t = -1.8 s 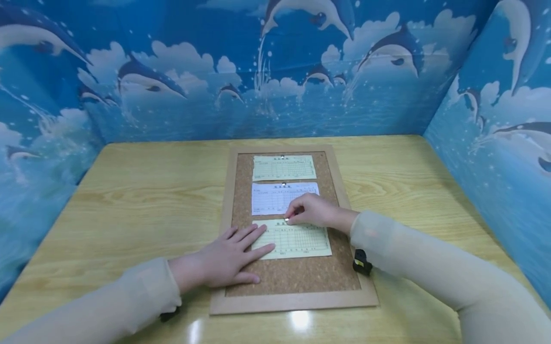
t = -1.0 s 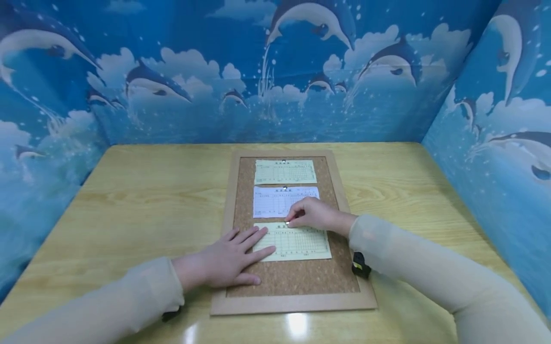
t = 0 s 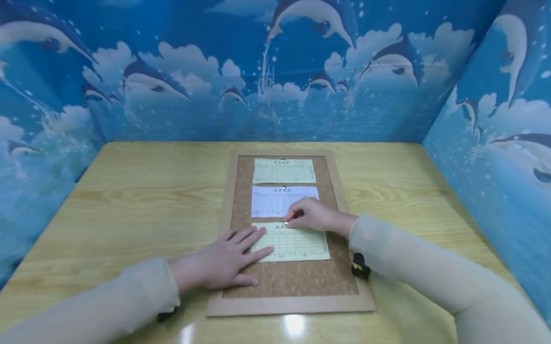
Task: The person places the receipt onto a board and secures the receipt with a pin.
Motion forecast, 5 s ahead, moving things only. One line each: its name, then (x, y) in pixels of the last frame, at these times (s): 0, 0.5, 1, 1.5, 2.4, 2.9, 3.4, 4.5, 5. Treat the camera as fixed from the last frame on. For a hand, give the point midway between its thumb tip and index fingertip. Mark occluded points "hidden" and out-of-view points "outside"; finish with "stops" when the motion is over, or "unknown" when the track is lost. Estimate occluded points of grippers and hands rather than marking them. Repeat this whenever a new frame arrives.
right hand: (285, 226) (285, 226) (286, 225) (285, 224) (285, 224) (285, 224) (285, 223) (287, 231) (288, 237)

